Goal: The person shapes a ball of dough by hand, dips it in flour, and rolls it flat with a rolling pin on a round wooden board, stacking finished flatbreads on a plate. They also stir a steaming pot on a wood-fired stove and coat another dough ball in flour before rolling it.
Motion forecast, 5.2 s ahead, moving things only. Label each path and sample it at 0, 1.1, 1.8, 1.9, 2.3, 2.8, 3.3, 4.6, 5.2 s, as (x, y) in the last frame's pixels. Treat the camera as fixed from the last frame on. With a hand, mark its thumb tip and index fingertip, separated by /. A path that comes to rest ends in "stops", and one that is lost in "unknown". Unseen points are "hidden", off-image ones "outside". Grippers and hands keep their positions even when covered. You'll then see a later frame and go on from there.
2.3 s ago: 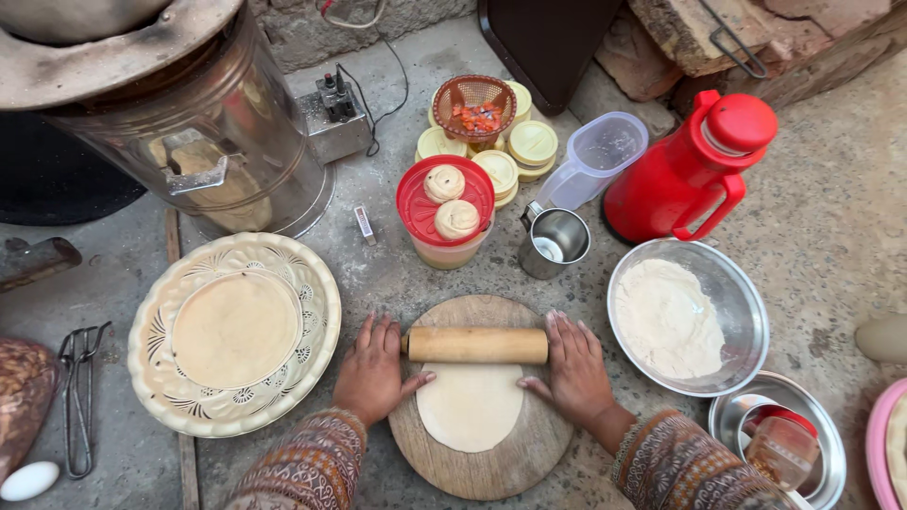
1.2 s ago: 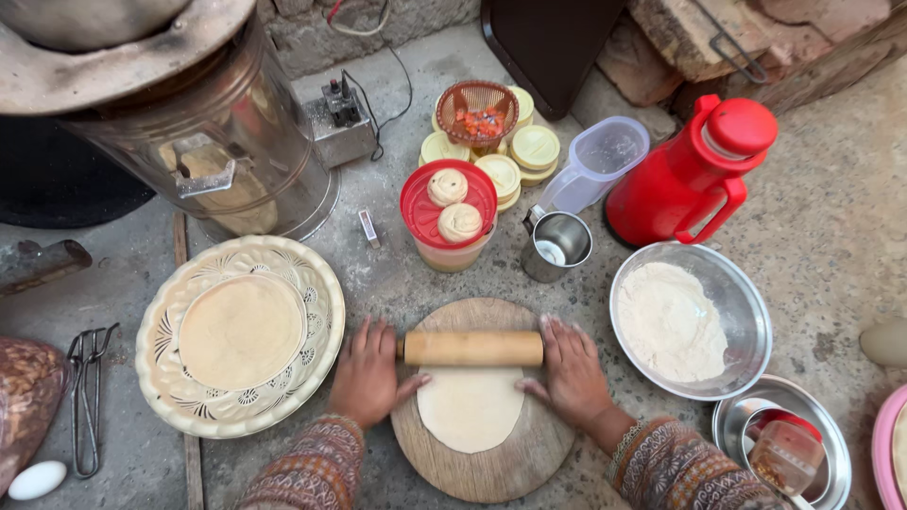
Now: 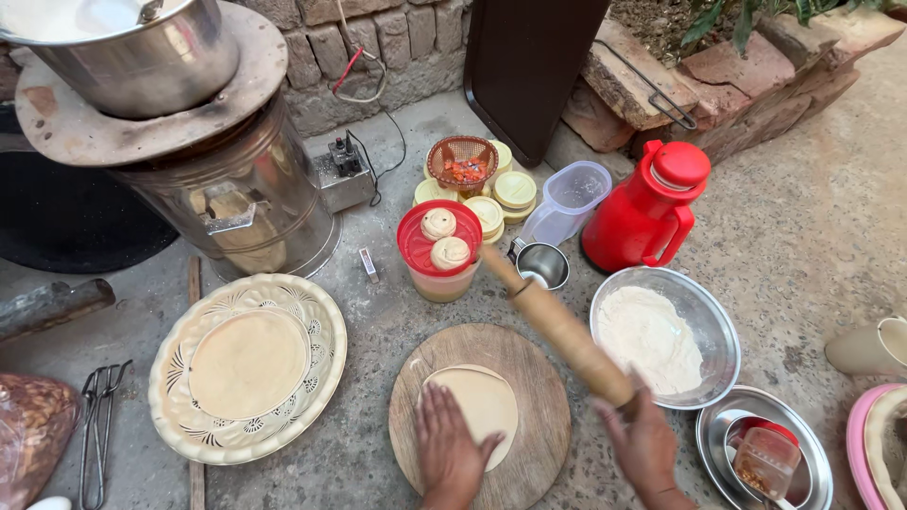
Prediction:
wooden rolling pin: (572, 341) (470, 395) (474, 471) (467, 429) (477, 476) (477, 464) (473, 441) (554, 378) (549, 377)
left hand: (504, 429)/(440, 386) (432, 425)/(390, 371) (434, 504)/(384, 428) (428, 458)/(384, 395) (438, 503)/(391, 429) (440, 495)/(390, 422) (438, 476)/(388, 407) (566, 465)/(530, 391) (550, 457)/(512, 378)
right hand: (594, 404)/(635, 369) (514, 426)/(538, 359) (513, 509)/(549, 426) (509, 468)/(540, 390) (528, 492)/(553, 424) (528, 480)/(548, 416) (520, 484)/(545, 406) (581, 434)/(614, 402) (576, 431)/(609, 399)

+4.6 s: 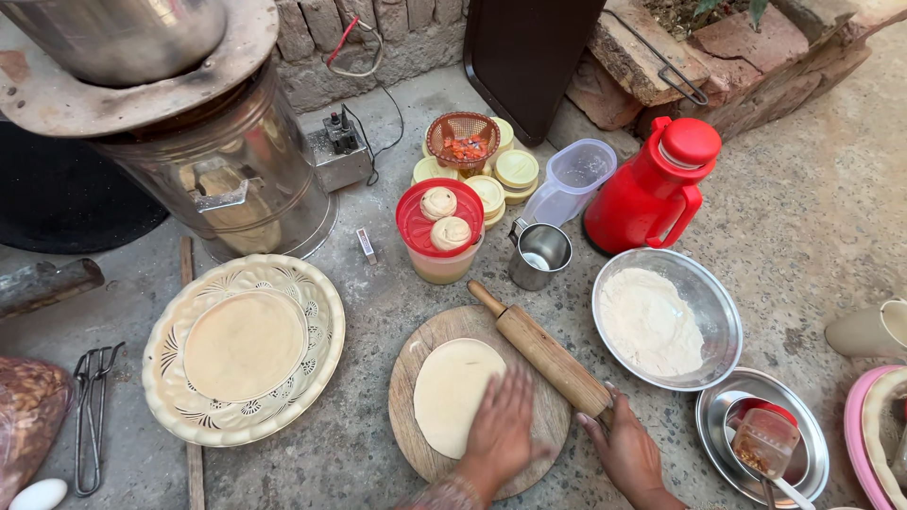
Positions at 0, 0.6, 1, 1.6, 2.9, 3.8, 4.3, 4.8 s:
wooden rolling pin: (553, 360) (548, 358) (551, 358) (552, 360) (510, 393) (473, 363) stops
left hand: (565, 445)/(530, 372) (550, 437)/(512, 359) (451, 386)/(422, 351) (439, 379)/(438, 375) (498, 470)/(475, 398) (428, 398)/(388, 348) (430, 405)/(389, 356) (435, 402)/(395, 352)
right hand: (580, 414)/(613, 383) (574, 412)/(608, 380) (573, 411)/(608, 377) (572, 412)/(603, 387) (555, 441)/(569, 395) (516, 394)/(550, 331) stops

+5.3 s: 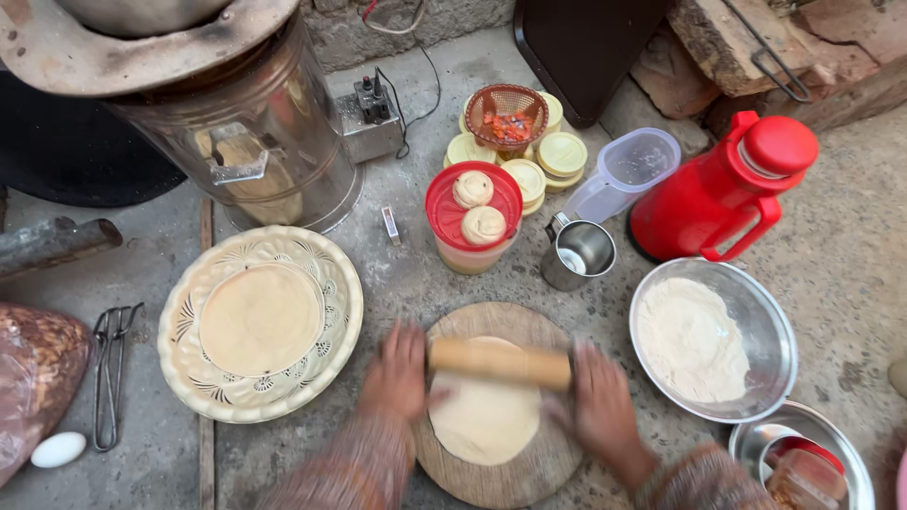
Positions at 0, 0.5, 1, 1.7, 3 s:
wooden rolling pin: (499, 363) (501, 374) (507, 376) (494, 460) (500, 343)
left hand: (451, 393)/(417, 328) (455, 406)/(420, 341) (462, 406)/(426, 335) (455, 479)/(415, 389) (456, 372)/(419, 311)
right hand: (545, 398)/(580, 343) (542, 416)/(582, 353) (541, 423)/(588, 360) (531, 470)/(587, 416) (538, 391)/(580, 325)

